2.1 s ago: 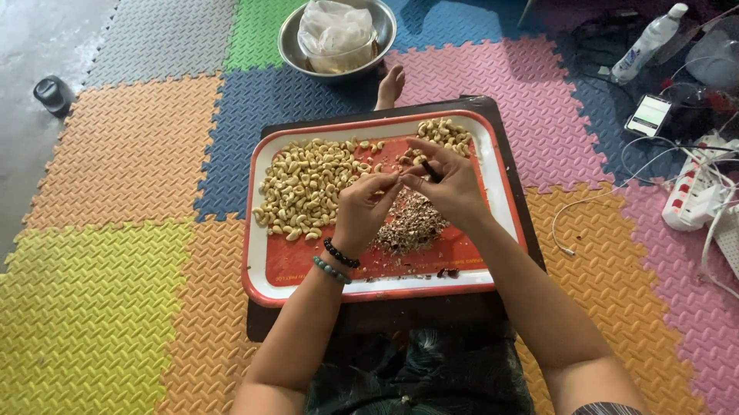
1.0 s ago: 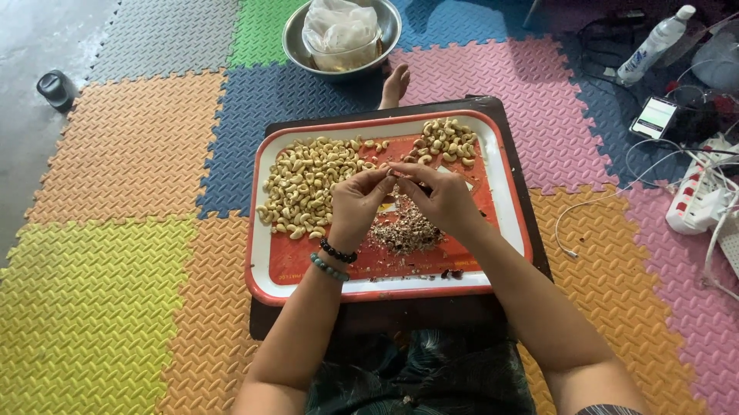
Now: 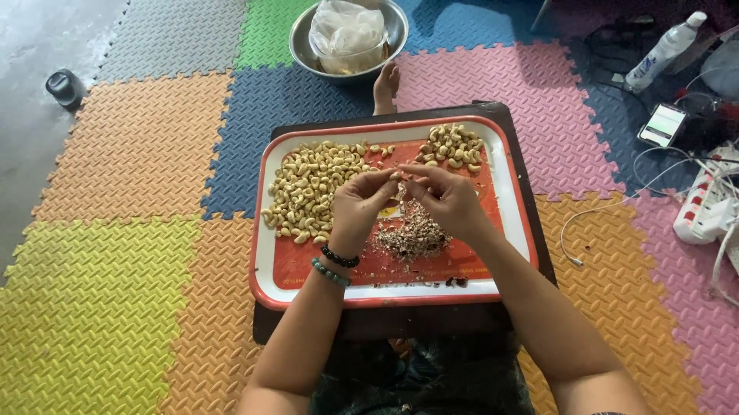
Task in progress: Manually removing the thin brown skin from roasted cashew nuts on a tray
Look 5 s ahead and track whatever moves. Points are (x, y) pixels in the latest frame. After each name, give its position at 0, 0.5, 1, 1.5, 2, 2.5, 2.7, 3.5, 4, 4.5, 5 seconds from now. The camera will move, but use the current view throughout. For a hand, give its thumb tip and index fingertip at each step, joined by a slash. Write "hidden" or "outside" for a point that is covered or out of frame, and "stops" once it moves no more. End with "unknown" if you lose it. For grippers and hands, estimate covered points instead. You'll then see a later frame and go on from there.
small dark peeling knife: (433, 191) (432, 187) (435, 187) (456, 179) (455, 171) (434, 163) (431, 179) (444, 176) (447, 177) (447, 174) (437, 188)
cashew nut: hidden hidden hidden hidden (409, 161) (412, 169) (407, 184) (409, 183) (411, 183) (400, 175) (392, 165)
left hand: (396, 181)/(393, 171) (402, 184)/(396, 181) (398, 184)/(396, 184) (374, 200)/(393, 177) (378, 177)/(388, 167) (368, 172)/(373, 160) (407, 192)/(406, 177) (409, 186)/(410, 179) (406, 187)/(406, 181) (393, 172)/(399, 170) (383, 168)/(392, 159)
right hand: (409, 185)/(401, 166) (410, 185)/(399, 170) (410, 177)/(400, 168) (417, 171)/(405, 150) (417, 170)/(411, 137) (413, 173)/(412, 135) (405, 191)/(402, 149) (410, 186)/(414, 144) (410, 190)/(418, 141) (417, 173)/(420, 132) (414, 175)/(403, 157)

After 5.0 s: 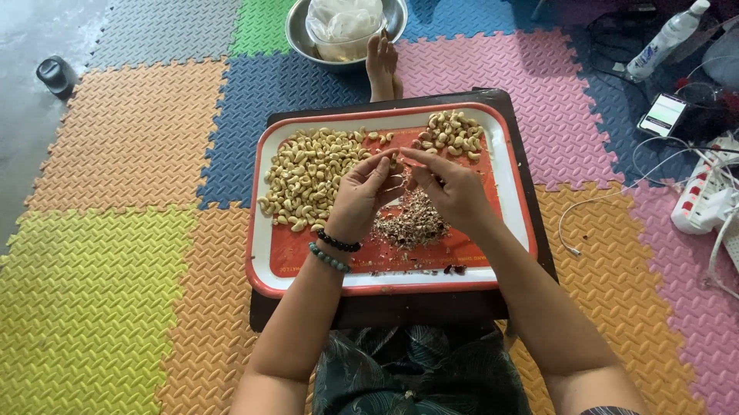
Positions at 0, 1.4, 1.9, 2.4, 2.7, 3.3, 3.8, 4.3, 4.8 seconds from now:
left hand: (384, 160)/(393, 151) (390, 166)/(398, 161) (394, 169)/(402, 165) (392, 170)/(399, 166) (394, 170)/(400, 166) (393, 171)/(399, 167) (388, 166)/(397, 162) (390, 166)/(394, 169) (384, 167)/(389, 167)
right hand: (415, 167)/(404, 148) (408, 176)/(403, 153) (408, 169)/(403, 150) (408, 171)/(402, 159) (413, 169)/(402, 158) (411, 170)/(403, 158) (410, 176)/(405, 162) (413, 171)/(406, 157) (407, 180)/(400, 169)

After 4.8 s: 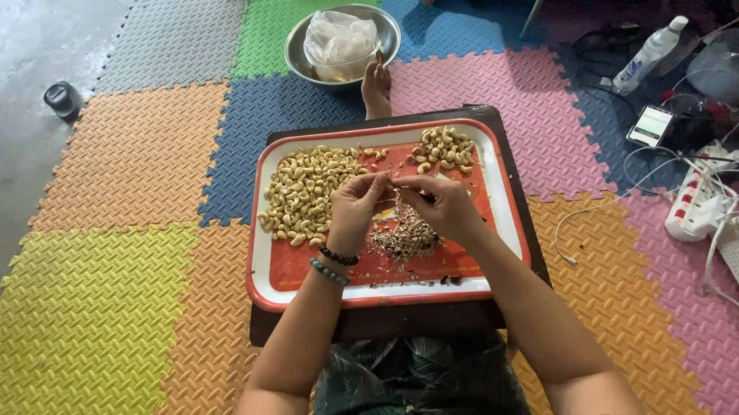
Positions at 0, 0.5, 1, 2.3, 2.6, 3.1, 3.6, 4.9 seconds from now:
left hand: (380, 178)/(385, 178) (392, 185)/(392, 171) (394, 188)/(392, 173) (401, 191)/(392, 179) (397, 188)/(394, 183) (398, 188)/(393, 183) (393, 183)/(390, 169) (384, 177)/(390, 169)
right hand: (402, 191)/(395, 180) (402, 188)/(397, 169) (401, 188)/(398, 170) (409, 177)/(401, 169) (407, 183)/(400, 174) stops

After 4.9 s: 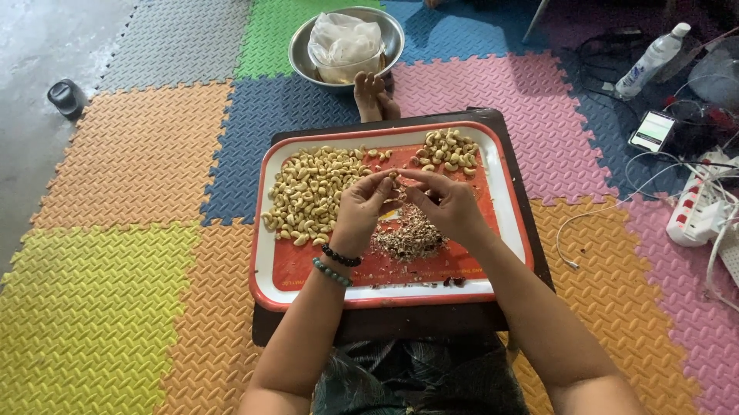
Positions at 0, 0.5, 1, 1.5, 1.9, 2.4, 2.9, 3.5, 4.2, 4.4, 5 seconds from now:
small dark peeling knife: (433, 196) (432, 197) (431, 198) (449, 199) (431, 197) (447, 200) (438, 202) (436, 194) (436, 195) (437, 192) (455, 198)
right hand: (410, 189)/(403, 172) (407, 191)/(402, 171) (405, 192)/(401, 173) (408, 187)/(401, 180) (408, 193)/(401, 171) (410, 184)/(400, 177) (410, 186)/(402, 175) (412, 186)/(407, 171) (411, 186)/(405, 175) (410, 186)/(407, 179) (418, 191)/(410, 157)

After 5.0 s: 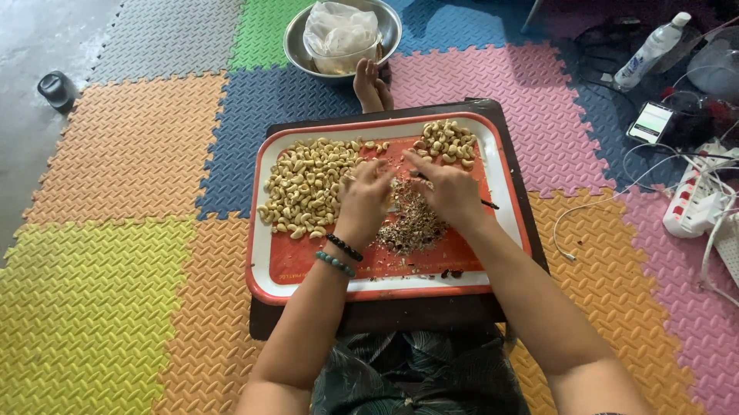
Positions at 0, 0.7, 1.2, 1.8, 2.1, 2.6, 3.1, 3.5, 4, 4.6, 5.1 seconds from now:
small dark peeling knife: (453, 191) (439, 158) (462, 157) (466, 185) (461, 183) (431, 180) (429, 180) (426, 189) stops
cashew nut: hidden hidden hidden hidden (409, 183) (402, 181) (393, 179) stops
left hand: (392, 186)/(398, 168) (370, 206)/(383, 180) (380, 193)/(398, 181) (393, 194)/(401, 180) (394, 192)/(401, 178) (401, 186)/(403, 174) (388, 184)/(395, 176) (392, 176)/(390, 169) (391, 179)/(392, 173) (394, 179)/(394, 168) (396, 184)/(396, 172)
right hand: (415, 184)/(407, 150) (402, 150)/(391, 144) (424, 155)/(428, 143) (429, 175)/(430, 169) (432, 180)/(435, 173) (402, 182)/(409, 173) (403, 183)/(402, 154) (406, 183)/(396, 165) (405, 183)/(396, 168) stops

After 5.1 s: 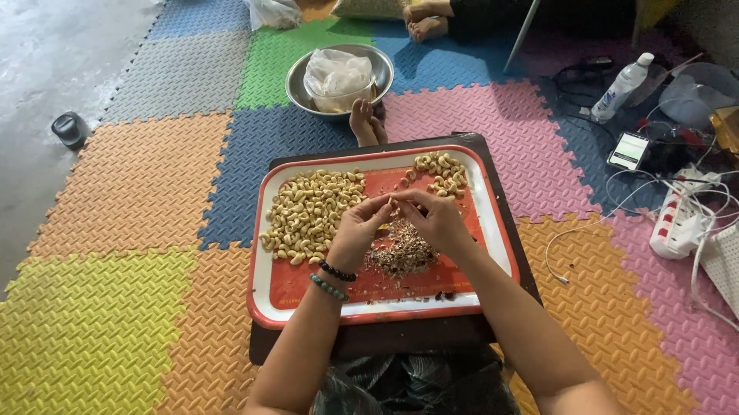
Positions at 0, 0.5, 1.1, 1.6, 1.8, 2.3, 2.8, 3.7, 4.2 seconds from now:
small dark peeling knife: (420, 210) (422, 209) (438, 196) (422, 216) (423, 216) (423, 212) (421, 209) (428, 206) (420, 208)
right hand: (401, 200)/(390, 195) (403, 202)/(394, 190) (422, 185)/(419, 161) (398, 205)/(392, 190) (397, 202)/(389, 191) (403, 201)/(396, 192) (399, 200)/(393, 180) (409, 189)/(401, 179) (398, 202)/(393, 185)

